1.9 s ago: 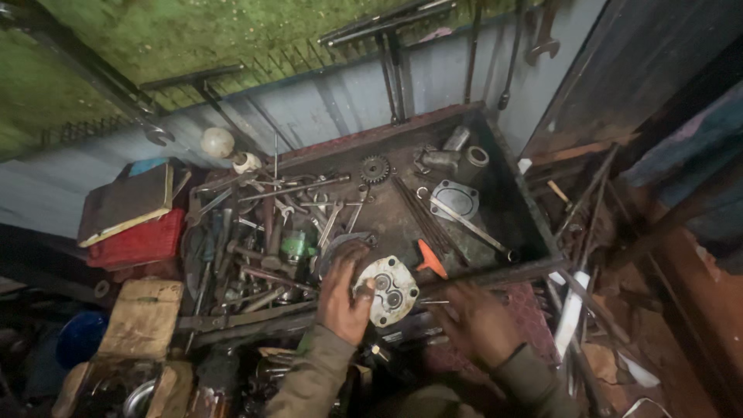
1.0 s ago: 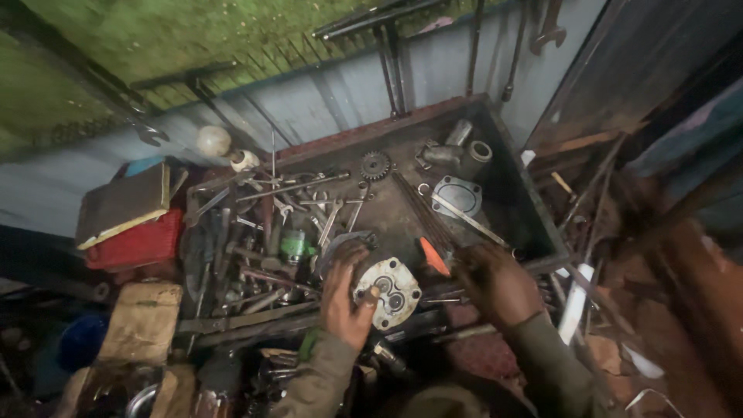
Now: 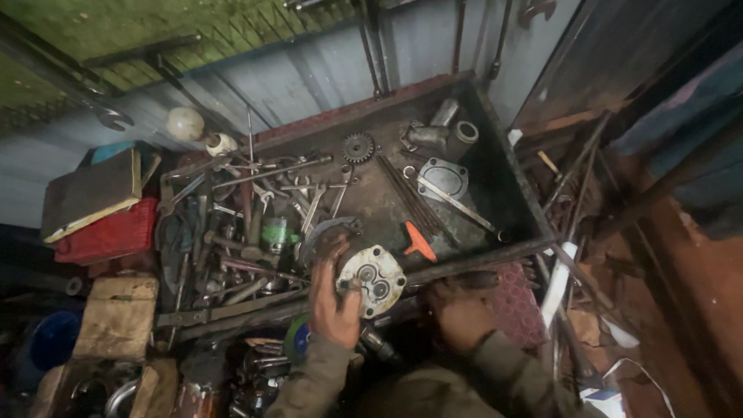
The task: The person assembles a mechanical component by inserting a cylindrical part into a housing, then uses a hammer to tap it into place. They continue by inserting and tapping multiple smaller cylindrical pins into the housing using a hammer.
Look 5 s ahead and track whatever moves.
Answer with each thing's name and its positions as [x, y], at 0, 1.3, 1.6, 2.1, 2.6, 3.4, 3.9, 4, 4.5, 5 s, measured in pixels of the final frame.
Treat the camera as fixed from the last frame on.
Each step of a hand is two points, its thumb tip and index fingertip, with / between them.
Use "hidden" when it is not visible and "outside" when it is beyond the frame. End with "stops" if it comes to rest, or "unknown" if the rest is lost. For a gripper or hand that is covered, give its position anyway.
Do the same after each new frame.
small metal hammer: hidden [454, 324] [452, 306] [380, 296] [406, 318] [437, 323] [411, 321] [407, 324] [408, 326] hidden
left hand: [356, 279]/[343, 244] [356, 274]/[342, 246] [365, 290]/[344, 246] [374, 310]/[338, 247] [372, 308]/[345, 242] [375, 310]/[337, 244] [373, 310]/[337, 245] [374, 312]/[337, 246] [374, 305]/[331, 243] [365, 303]/[335, 245]
right hand: [436, 317]/[431, 297] [459, 334]/[451, 316] [441, 325]/[440, 289] [377, 307]/[372, 276] [414, 325]/[418, 299] [439, 339]/[426, 318] [418, 344]/[408, 310] [415, 338]/[408, 306] [415, 346]/[408, 313] [431, 347]/[429, 319]

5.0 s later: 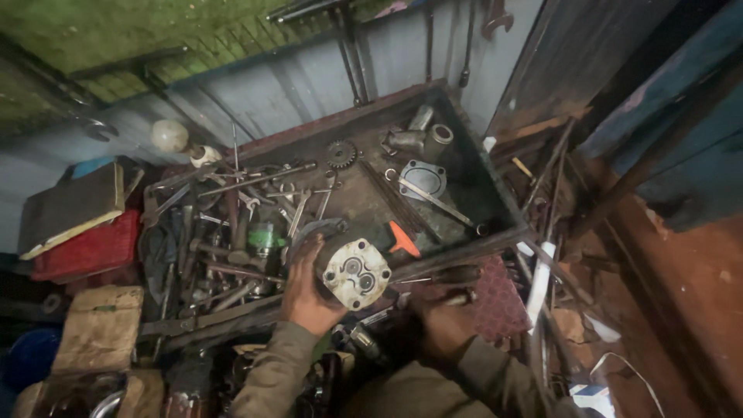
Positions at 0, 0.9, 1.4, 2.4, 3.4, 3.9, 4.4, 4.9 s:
grey metal cover plate: [423, 180] [423, 180] [420, 178] [357, 267] [365, 278] [364, 275] [363, 272] [360, 278]
long ring spanner: [434, 201] [434, 201] [434, 201] [434, 201] [434, 201] [415, 213] [403, 201] [386, 212]
left hand: [350, 297]/[319, 240] [351, 307]/[316, 245] [357, 296]/[313, 241] [346, 307]/[297, 259] [377, 318]/[326, 262] [371, 315]/[327, 259] [377, 305]/[325, 251] [375, 307]/[324, 257]
right hand: [416, 339]/[413, 313] [453, 261]/[454, 244] [435, 186]/[451, 173] [386, 310]/[373, 298] [404, 253]/[413, 230] [436, 228]/[439, 220] [421, 219]/[419, 204] [411, 229]/[408, 217]

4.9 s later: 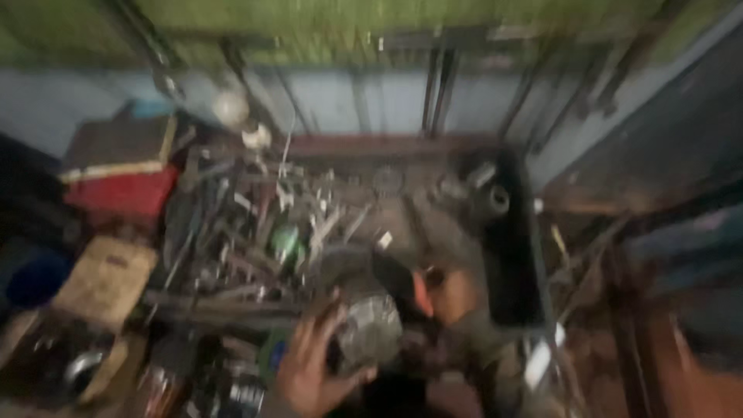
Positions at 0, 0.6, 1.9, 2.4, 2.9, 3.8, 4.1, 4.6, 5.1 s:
long ring spanner: [409, 260] [386, 264] [398, 264] stops
long dark bolt: hidden hidden hidden hidden hidden hidden [499, 275] [467, 364] [414, 379]
left hand: [373, 368]/[340, 302] [375, 371]/[341, 304] [363, 378]/[330, 307] [344, 359]/[330, 299] [314, 336]/[321, 302] [362, 371]/[336, 302] [368, 375]/[336, 304] [370, 375]/[340, 309] [372, 376]/[343, 312]
right hand: [427, 281]/[428, 267] [408, 308]/[406, 278] [425, 278]/[438, 270] [346, 345]/[388, 296] [325, 339]/[385, 286] [490, 250]/[500, 245] [484, 262]/[488, 254] [511, 385]/[505, 364] outside/[458, 400]

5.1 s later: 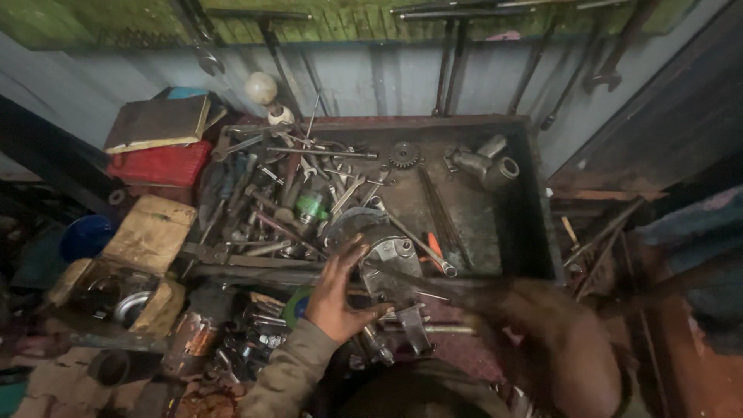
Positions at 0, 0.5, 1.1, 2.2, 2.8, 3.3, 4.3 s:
long dark bolt: [430, 287] [397, 301] [393, 295] hidden hidden hidden hidden
left hand: [389, 309]/[364, 245] [386, 312]/[363, 245] [388, 309]/[361, 244] [387, 305]/[361, 240] [383, 302]/[363, 242] [377, 303]/[360, 242] [362, 293]/[350, 241]
right hand: [477, 322]/[469, 301] [397, 333]/[392, 310] [401, 318]/[399, 282] [371, 281]/[383, 263] [381, 284]/[376, 263] [356, 268]/[377, 268] [358, 267]/[373, 277]

